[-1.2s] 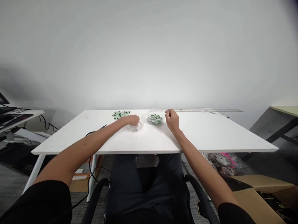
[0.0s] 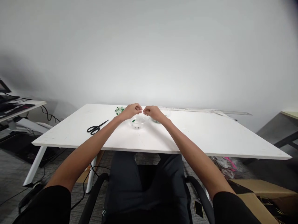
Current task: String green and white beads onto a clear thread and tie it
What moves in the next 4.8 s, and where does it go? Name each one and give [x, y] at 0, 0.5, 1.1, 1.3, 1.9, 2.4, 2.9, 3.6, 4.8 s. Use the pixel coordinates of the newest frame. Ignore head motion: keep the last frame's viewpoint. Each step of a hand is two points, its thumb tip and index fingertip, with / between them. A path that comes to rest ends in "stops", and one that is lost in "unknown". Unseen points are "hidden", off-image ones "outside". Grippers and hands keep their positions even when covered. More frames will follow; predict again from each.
left hand: [141, 112]/[142, 111] [140, 113]/[140, 113] [148, 99]/[147, 102] [144, 98]/[145, 103] [142, 98]/[143, 102] [144, 101]/[144, 106] [143, 107]/[142, 108] [147, 102]/[145, 103] [143, 98]/[144, 100]
right hand: [146, 113]/[144, 114] [149, 108]/[148, 111] [151, 96]/[150, 98] [151, 100]/[150, 102] [155, 120]/[156, 116] [154, 116]/[155, 116] [158, 115]/[156, 114] [158, 111]/[157, 112] [150, 102]/[150, 102]

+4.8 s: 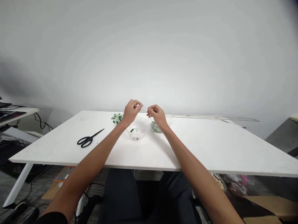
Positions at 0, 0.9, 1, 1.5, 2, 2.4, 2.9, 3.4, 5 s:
clear thread strung with green and white beads: [135, 134] [136, 133] [136, 132] [136, 133] [136, 133] [134, 132] [134, 134] [137, 131] [176, 154]
left hand: [142, 105]/[142, 107] [160, 78]/[159, 81] [162, 76]/[160, 79] [166, 73]/[165, 77] [162, 73]/[160, 77] [157, 59]/[155, 61] [141, 34]/[138, 37] [122, 18]/[118, 19] [122, 35]/[122, 41]
right hand: [150, 109]/[149, 110] [159, 108]/[157, 107] [160, 110]/[159, 109] [161, 114]/[159, 115] [159, 119]/[158, 120] [164, 124]/[164, 127] [153, 134]/[155, 139] [160, 117]/[158, 122] [226, 62]/[218, 76]

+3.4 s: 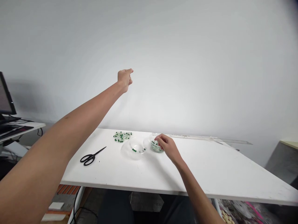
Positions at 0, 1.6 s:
clear thread strung with green and white beads: [138, 151] [168, 168]
left hand: [133, 71]/[130, 72] [136, 93]/[136, 97]
right hand: [158, 138]/[156, 143] [195, 109]/[192, 115]

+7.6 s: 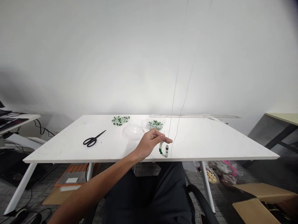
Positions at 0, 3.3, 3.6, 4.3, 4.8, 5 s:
clear thread strung with green and white beads: [162, 152] [156, 162] [153, 161] [135, 123] [138, 121] [138, 122]
left hand: [166, 134]/[163, 139] [162, 146]/[162, 150] [159, 144]/[160, 147] [139, 107]/[139, 110] [141, 106]/[142, 110] [142, 107]/[142, 110]

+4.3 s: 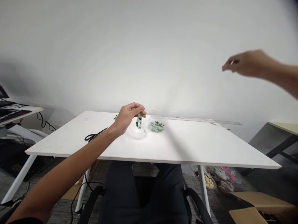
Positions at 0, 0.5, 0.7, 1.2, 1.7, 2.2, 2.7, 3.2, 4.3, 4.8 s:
clear thread strung with green and white beads: [139, 123] [141, 120] [141, 122] [141, 126] [144, 124] [147, 124] [148, 122] [149, 122] [146, 127] [145, 126]
left hand: [144, 106]/[144, 110] [146, 106]/[146, 109] [146, 107]/[146, 110] [146, 113]/[145, 116] [141, 112]/[142, 114] [142, 117]/[143, 118] [144, 121]/[144, 122] [145, 122]/[144, 123] [145, 117]/[145, 119] [142, 116]/[144, 117]
right hand: [228, 64]/[221, 76] [165, 117]/[163, 118] [151, 113]/[146, 117] [149, 106]/[147, 109] [152, 97]/[152, 100] [154, 85]/[153, 89] [155, 82]/[155, 86] [157, 81]/[157, 85] [151, 89]/[153, 93] [152, 84]/[153, 89]

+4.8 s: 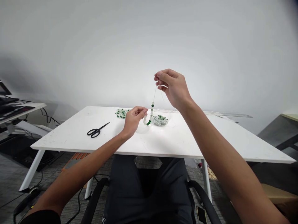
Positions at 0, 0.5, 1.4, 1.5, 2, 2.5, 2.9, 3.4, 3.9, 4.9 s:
left hand: [146, 110]/[147, 111] [146, 109]/[146, 111] [147, 113]/[147, 115] [147, 111]/[147, 113] [147, 108]/[148, 108] [149, 116]/[148, 118] [149, 119]/[148, 121] [147, 113]/[147, 115] [148, 109]/[148, 110] [149, 110]/[149, 111]
right hand: [158, 72]/[159, 78] [157, 76]/[158, 80] [156, 73]/[157, 77] [155, 75]/[156, 80] [153, 84]/[153, 88] [154, 76]/[154, 82] [156, 67]/[157, 73] [157, 78]/[158, 83] [152, 87]/[154, 91] [150, 90]/[152, 94]

